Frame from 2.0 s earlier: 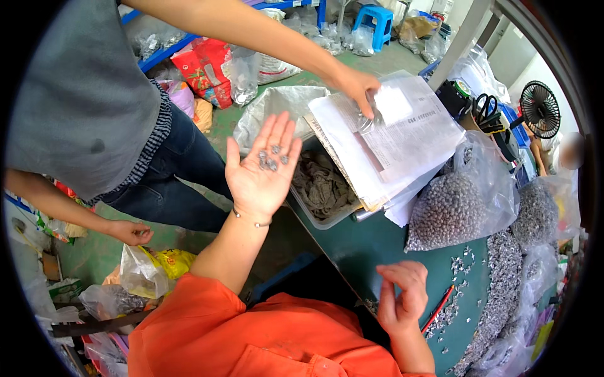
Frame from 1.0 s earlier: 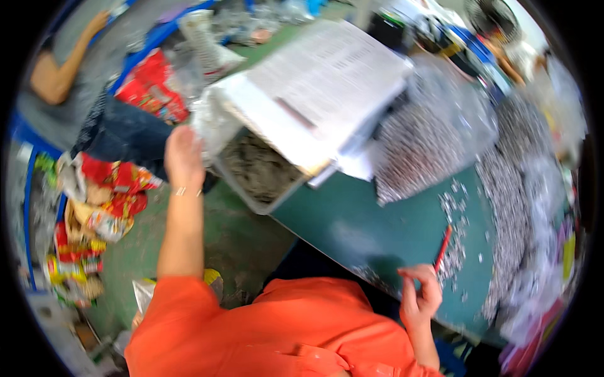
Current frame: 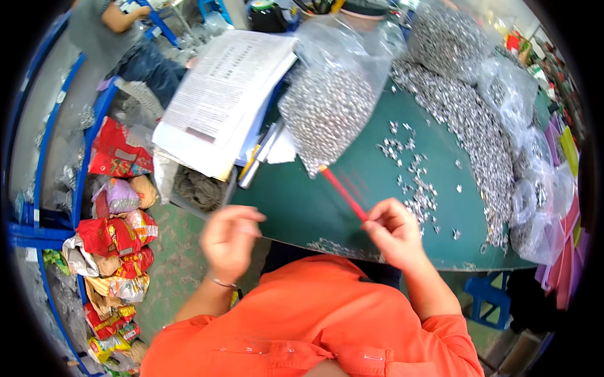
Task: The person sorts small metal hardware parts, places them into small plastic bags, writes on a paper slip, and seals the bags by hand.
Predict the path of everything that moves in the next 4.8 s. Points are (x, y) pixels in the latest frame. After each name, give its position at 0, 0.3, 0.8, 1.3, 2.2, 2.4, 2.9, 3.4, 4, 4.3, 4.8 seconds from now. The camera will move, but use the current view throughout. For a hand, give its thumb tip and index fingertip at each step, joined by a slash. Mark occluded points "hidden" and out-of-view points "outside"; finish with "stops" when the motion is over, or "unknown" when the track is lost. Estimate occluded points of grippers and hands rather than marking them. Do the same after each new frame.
red pen: (343, 193) (285, 166) (270, 131) stops
left hand: (246, 227)/(239, 202) (287, 222)/(278, 193) (271, 225)/(271, 211) (378, 185)/(385, 177) (382, 152)/(386, 147) (386, 162)/(389, 158) (386, 153)/(385, 156) (379, 155)/(378, 157) (377, 148)/(374, 143) (381, 150)/(377, 146) (389, 158)/(390, 160)
right hand: (367, 223)/(372, 220) (295, 177)/(288, 169) (323, 198)/(311, 180) (409, 208)/(413, 197) (418, 175)/(419, 169) (419, 179)/(419, 172) (435, 164)/(433, 163) (421, 165)/(420, 164) (410, 159)/(414, 163) (402, 146)/(407, 147) (427, 135)/(423, 131)

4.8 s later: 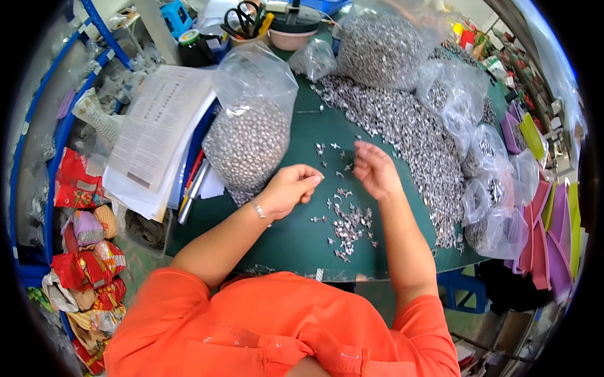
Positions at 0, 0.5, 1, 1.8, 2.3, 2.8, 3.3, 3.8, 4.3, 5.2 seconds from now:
handful of silver metal parts: hidden (296, 210) (298, 208) (288, 229) (300, 220) (311, 212) (310, 221) (304, 214) (309, 217) (324, 211)
small bunch of curved silver metal parts: hidden hidden hidden hidden hidden hidden (396, 224) hidden hidden (380, 229)
left hand: (319, 180)/(320, 182) (296, 194)/(303, 201) (297, 193)/(309, 193) (297, 212)/(307, 210) (324, 221)/(325, 213) (324, 216)/(320, 213) (324, 207)/(324, 211) (321, 222)/(322, 221) (327, 221)/(325, 223) (338, 201)/(339, 204)
right hand: (359, 151)/(356, 147) (318, 153)/(323, 147) (325, 170)/(323, 164) (354, 213)/(356, 206) (368, 221)/(368, 209) (366, 219)/(365, 212) (389, 221)/(390, 215) (377, 222)/(376, 218) (370, 225)/(374, 221) (371, 228)/(371, 223)

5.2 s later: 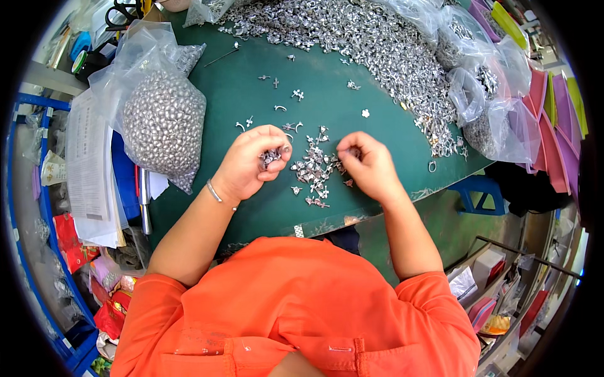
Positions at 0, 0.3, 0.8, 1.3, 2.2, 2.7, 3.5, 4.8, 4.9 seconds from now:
handful of silver metal parts: (271, 156) (300, 153) hidden hidden (277, 161) (268, 162) (251, 164) (288, 188) (279, 187)
small bunch of curved silver metal parts: (354, 152) (347, 160) (348, 149) hidden hidden (331, 153) hidden (320, 174) (326, 173)
left hand: (283, 137)/(286, 141) (317, 159)/(315, 157) (307, 164)/(311, 158) (313, 163)/(314, 160) (290, 162)/(289, 157) (296, 152)/(292, 148) (254, 140)/(259, 148) (291, 157)/(307, 171) (283, 160)/(295, 173)
right hand: (342, 153)/(341, 148) (338, 161)/(340, 157) (344, 150)/(344, 139) (328, 161)/(329, 152) (319, 150)/(323, 145) (322, 154)/(330, 143) (327, 150)/(327, 131) (326, 184)/(323, 164) (340, 177)/(337, 159)

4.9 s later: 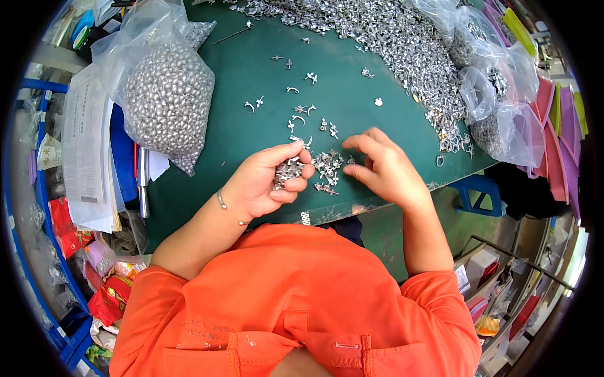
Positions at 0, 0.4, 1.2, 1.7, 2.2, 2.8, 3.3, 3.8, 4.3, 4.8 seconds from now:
handful of silver metal parts: (288, 172) (280, 183) (270, 186) (276, 189) (275, 190) (278, 190) (277, 191) (279, 193) (284, 197) (285, 194)
small bunch of curved silver metal parts: (337, 159) (352, 157) (349, 164) (347, 169) (344, 167) (344, 166) hidden hidden hidden hidden
left hand: (294, 143)/(305, 157) (286, 157)/(299, 165) (276, 155)/(281, 171) (281, 159)/(287, 176) (281, 159)/(287, 175) (284, 159)/(290, 176) (283, 161)/(289, 177) (286, 163)/(292, 179) (288, 167)/(300, 183) (285, 167)/(299, 179)
right hand: (350, 165)/(348, 146) (356, 159)/(354, 153) (327, 180)/(331, 175) (348, 171)/(353, 165) (358, 165)/(358, 160) (352, 165)/(352, 157) (354, 161)/(350, 153) (364, 164)/(361, 159) (368, 148)/(368, 143) (354, 147)/(353, 141)

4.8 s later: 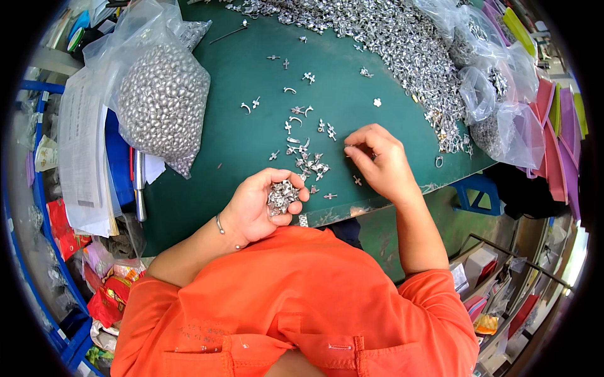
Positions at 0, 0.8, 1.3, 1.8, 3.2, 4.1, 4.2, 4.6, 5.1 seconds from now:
handful of silver metal parts: (282, 197) (286, 200) (283, 197) (271, 196) (280, 205) (270, 203) (270, 203) (273, 204) (268, 203)
small bunch of curved silver metal parts: hidden (354, 148) (338, 157) (322, 165) (344, 157) (321, 178) (322, 178) (326, 175) (316, 158)
left hand: (282, 169)/(296, 182) (288, 173)/(302, 185) (283, 165)/(300, 181) (271, 175)/(285, 177) (282, 174)/(303, 188) (273, 173)/(281, 187) (274, 173)/(281, 187) (277, 173)/(289, 188) (273, 173)/(283, 188)
right hand: (352, 148)/(351, 143) (350, 153)/(350, 145) (328, 138)/(324, 128) (332, 160)/(332, 154) (336, 162)/(337, 155) (313, 194)/(319, 173) (314, 194)/(320, 174) (319, 184)/(326, 173) (318, 164)/(316, 157)

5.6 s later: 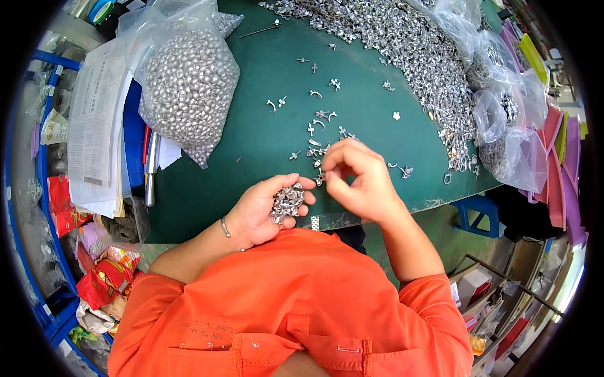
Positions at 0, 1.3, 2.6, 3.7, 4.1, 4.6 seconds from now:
small bunch of curved silver metal parts: (322, 173) hidden (349, 124) (360, 111) (419, 170) (408, 173)
left hand: (291, 172)/(305, 186) (287, 168)/(297, 185) (290, 168)/(300, 186) (287, 167)/(297, 185) (282, 167)/(294, 183) (280, 167)/(293, 183)
right hand: (330, 173)/(324, 169) (320, 141)/(323, 139) (347, 123)/(340, 119) (354, 116)/(354, 112) (413, 175)/(415, 167) (399, 168)/(403, 166)

